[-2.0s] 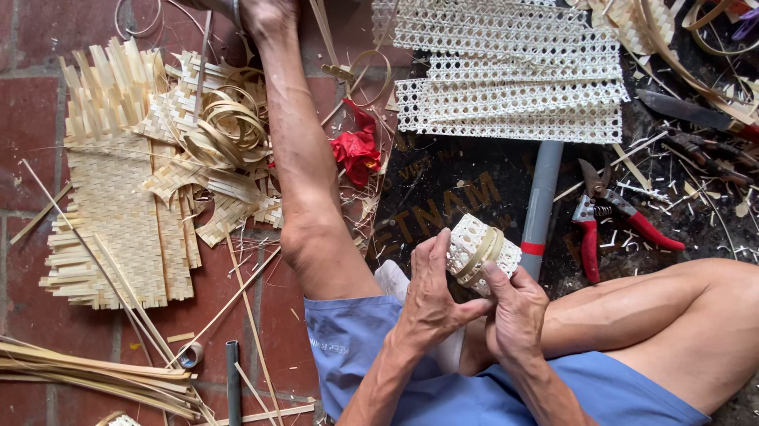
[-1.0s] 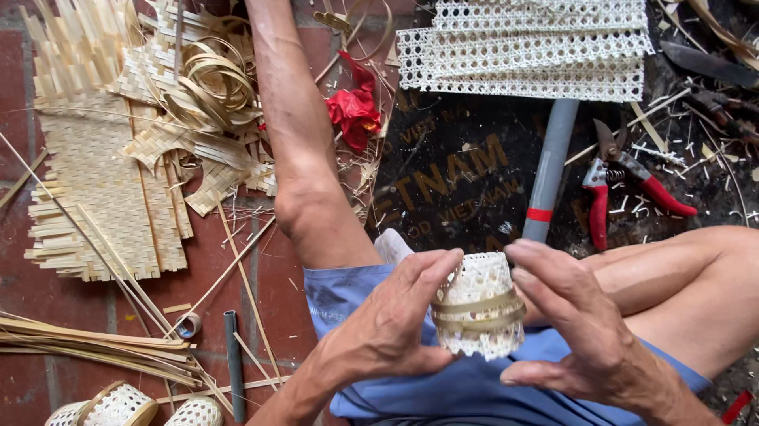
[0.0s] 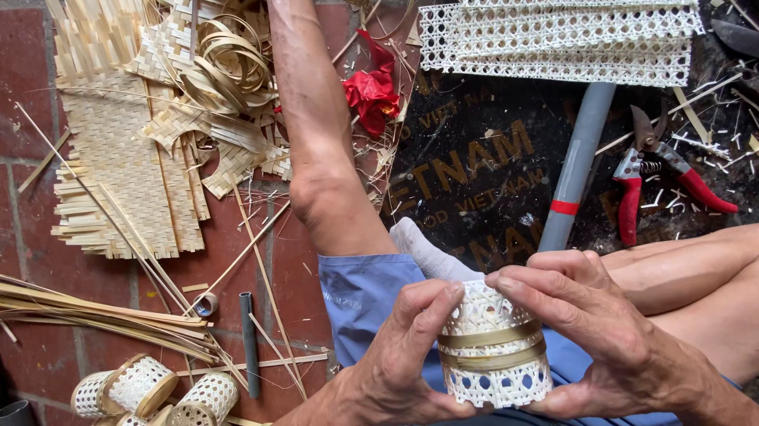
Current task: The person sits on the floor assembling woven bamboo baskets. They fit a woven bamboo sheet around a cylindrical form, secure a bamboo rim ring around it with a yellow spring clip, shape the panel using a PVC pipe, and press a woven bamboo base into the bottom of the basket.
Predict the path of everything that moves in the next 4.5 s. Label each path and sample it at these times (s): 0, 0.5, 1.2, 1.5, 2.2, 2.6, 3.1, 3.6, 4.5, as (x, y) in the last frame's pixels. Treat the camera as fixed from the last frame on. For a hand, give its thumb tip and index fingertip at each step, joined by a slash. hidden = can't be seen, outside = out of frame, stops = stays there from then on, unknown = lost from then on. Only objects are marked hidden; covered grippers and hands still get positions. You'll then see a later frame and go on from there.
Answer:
woven cylindrical basket with bamboo rims: (492, 344) (493, 366) (488, 374) (484, 376) (458, 246) (455, 241) (441, 229) (464, 249) (446, 253)
left hand: (481, 406)/(458, 288) (458, 363)/(473, 360) (470, 375)/(480, 376) (460, 352)/(486, 358) (429, 282)/(449, 256) (436, 284)/(450, 265) (418, 246)/(440, 247) (431, 254)/(456, 260) (467, 278)/(475, 295)
right hand: (531, 393)/(512, 280) (550, 406)/(488, 323) (538, 401)/(483, 343) (542, 409)/(471, 334) (518, 291)/(511, 278) (499, 276)/(483, 269) (463, 285)/(503, 216) (474, 292)/(474, 223) (461, 295)/(465, 227)

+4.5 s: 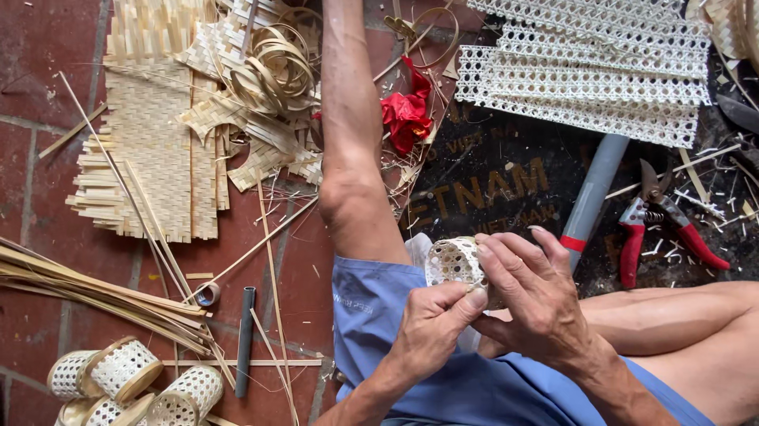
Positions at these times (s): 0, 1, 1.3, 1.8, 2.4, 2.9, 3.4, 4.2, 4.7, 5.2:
woven cylindrical basket with bamboo rims: (463, 270) (513, 238) (508, 247) (509, 258) (517, 257) (515, 260) (514, 267) (497, 335) (499, 340) (495, 324)
left hand: (480, 295)/(484, 313) (502, 278)/(505, 268) (477, 250)/(469, 233) (471, 261)/(466, 246) (485, 283)/(492, 269) (484, 296)/(472, 286) (485, 296)/(494, 293) (463, 308)/(468, 315) (454, 313)/(464, 321) (460, 295)/(471, 305)
right hand: (471, 311)/(486, 247) (523, 218)/(516, 217) (528, 232)/(518, 226) (529, 264)/(533, 243) (525, 295)/(524, 278) (525, 295)/(527, 287) (520, 291)/(518, 279) (510, 390)/(533, 313) (517, 373)/(522, 304) (509, 370)/(512, 345)

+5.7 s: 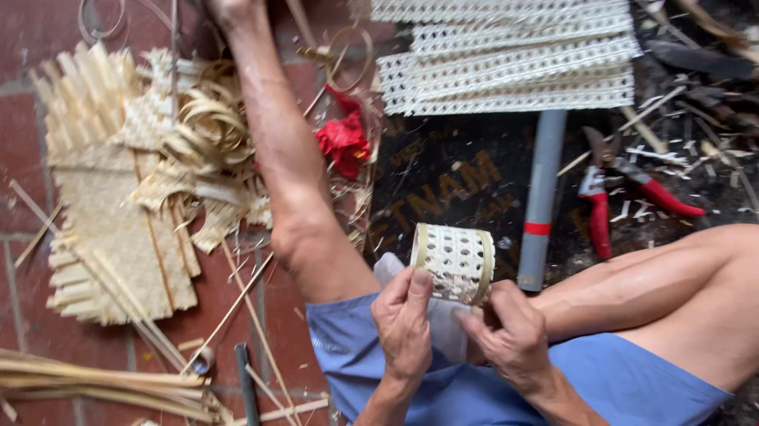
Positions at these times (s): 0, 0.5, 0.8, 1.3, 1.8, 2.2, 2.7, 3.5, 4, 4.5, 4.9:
woven cylindrical basket with bamboo rims: (453, 263) (464, 235) (459, 232) stops
flat bamboo strip: hidden (727, 19) (729, 10) outside (472, 241) (456, 293) (382, 347) (524, 371) (514, 333) (489, 261) (462, 209)
left hand: (418, 272)/(432, 265) (470, 265)/(469, 247) (458, 264)/(453, 246) (440, 246)/(439, 229) (470, 256)/(493, 242) (456, 304)/(463, 292) outside/(314, 418) (357, 402)/(377, 410) (373, 373)/(398, 379) (444, 353)/(452, 336) (433, 291)/(442, 277)
right hand: (464, 320)/(480, 300) (575, 211)/(571, 202) (724, 31)/(711, 51) (711, 52)/(692, 68) (542, 280)/(542, 257) (581, 212)/(630, 158) (522, 239)/(507, 228) (723, 368)/(662, 381) (694, 360)/(653, 388) (528, 353)/(515, 328) (482, 296)/(475, 273)

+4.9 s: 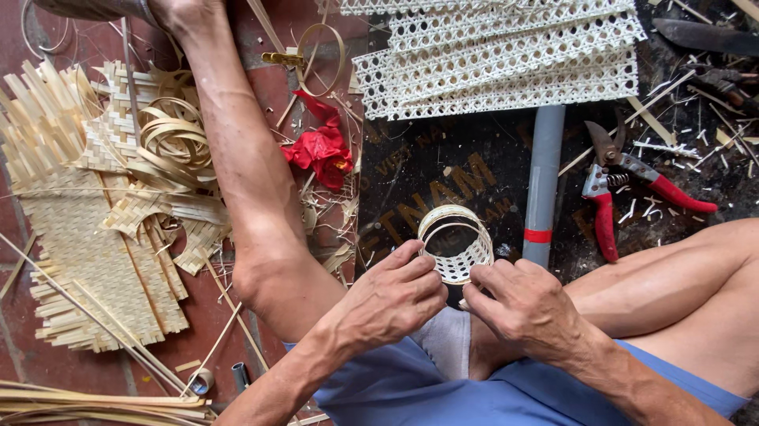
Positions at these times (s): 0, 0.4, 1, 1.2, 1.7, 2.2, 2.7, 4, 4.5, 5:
woven cylindrical basket with bamboo rims: (455, 246) (454, 241) (454, 242) (454, 241) (452, 240) (452, 238) (443, 232) (444, 239) (438, 281) (421, 404)
flat bamboo strip: (455, 219) (453, 214) (453, 216) (454, 217) (455, 216) (456, 216) (453, 217) (447, 226) (442, 245) (430, 341)
left hand: (430, 310)/(438, 294) (445, 293)/(446, 279) (443, 286)/(446, 282) (438, 293)/(444, 277) (433, 300)/(442, 278) (432, 299)/(444, 278) (428, 297)/(434, 281) (440, 299)/(454, 274) (434, 347)/(447, 320) outside
right hand: (482, 310)/(473, 287) (482, 305)/(470, 282) (487, 308)/(472, 286) (488, 309)/(471, 286) (470, 301)/(462, 277) (474, 299)/(464, 272) (473, 294)/(460, 270) (479, 282)/(484, 277) (500, 342)/(476, 311) outside/(468, 423)

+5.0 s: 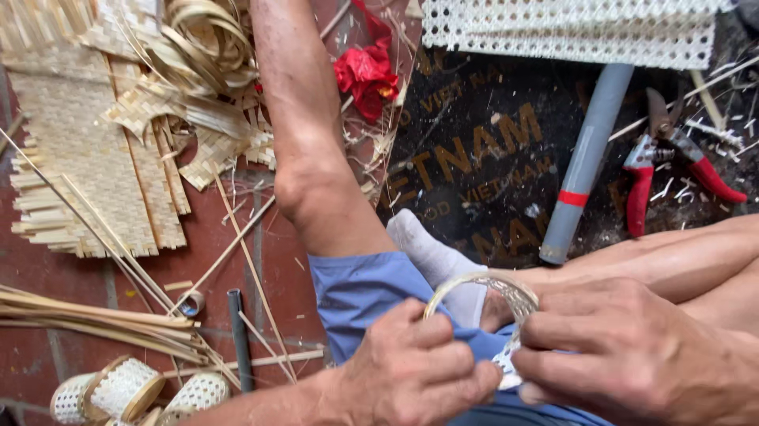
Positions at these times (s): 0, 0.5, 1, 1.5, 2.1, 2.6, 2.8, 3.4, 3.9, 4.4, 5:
woven cylindrical basket with bamboo rims: (484, 325) (483, 350) (483, 296) (455, 314) (441, 327) (455, 333) (450, 329) (458, 341) (461, 352) (457, 348) (451, 338)
flat bamboo strip: (477, 278) (446, 331) (449, 292) (454, 271) (440, 292) (456, 320) (454, 314) (467, 328) (469, 344) (463, 338) (459, 329)
left hand: (477, 393)/(494, 372) (469, 402)/(493, 403) (468, 371)/(491, 344) (447, 369)/(459, 346) (431, 392)/(446, 367) (418, 411)/(434, 382) (427, 412)/(436, 390) outside/(440, 402) outside/(443, 408) outside/(459, 398) (435, 411)/(449, 398)
right hand: (536, 395)/(517, 354) (504, 325)/(498, 308) (477, 285)/(497, 271) (508, 350)/(495, 320) (492, 374)/(473, 351) (513, 400)/(484, 369) (501, 392)/(480, 366) (497, 409)/(480, 377) (503, 421)/(484, 387) (497, 422)/(472, 382) (466, 401)/(468, 384)

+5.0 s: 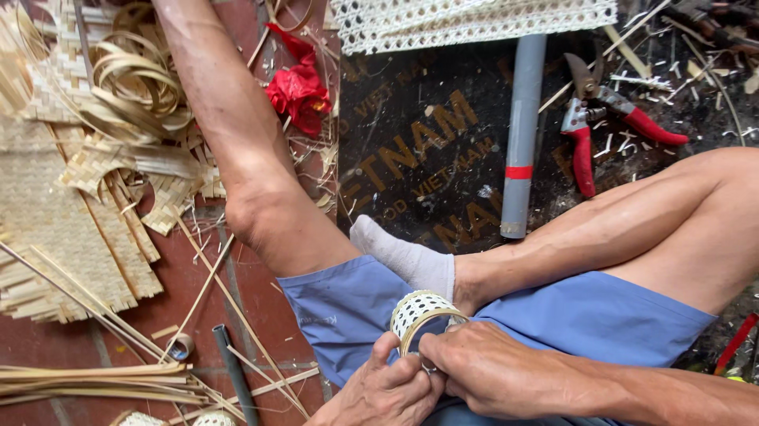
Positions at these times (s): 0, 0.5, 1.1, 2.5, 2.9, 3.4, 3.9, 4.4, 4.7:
woven cylindrical basket with bamboo rims: (427, 324) (428, 322) (429, 322) (423, 319) (426, 307) (435, 186) (428, 177) stops
flat bamboo strip: (433, 315) (423, 286) (424, 293) hidden hidden hidden hidden hidden hidden
left hand: (425, 400)/(435, 384) (417, 377)/(429, 354) (423, 382)/(431, 352) (380, 301)/(397, 300) (379, 290)/(398, 287) (398, 158)/(415, 161) (398, 170)/(390, 156) (403, 173)/(397, 159) (401, 183)/(394, 170)
right hand: (447, 383)/(446, 367) (474, 368)/(455, 345) (489, 380)/(463, 355) (461, 288)/(442, 259) (469, 280)/(462, 268) (453, 155)/(447, 141) (432, 160)/(447, 149) (435, 154)/(452, 156) (442, 171)/(446, 143)

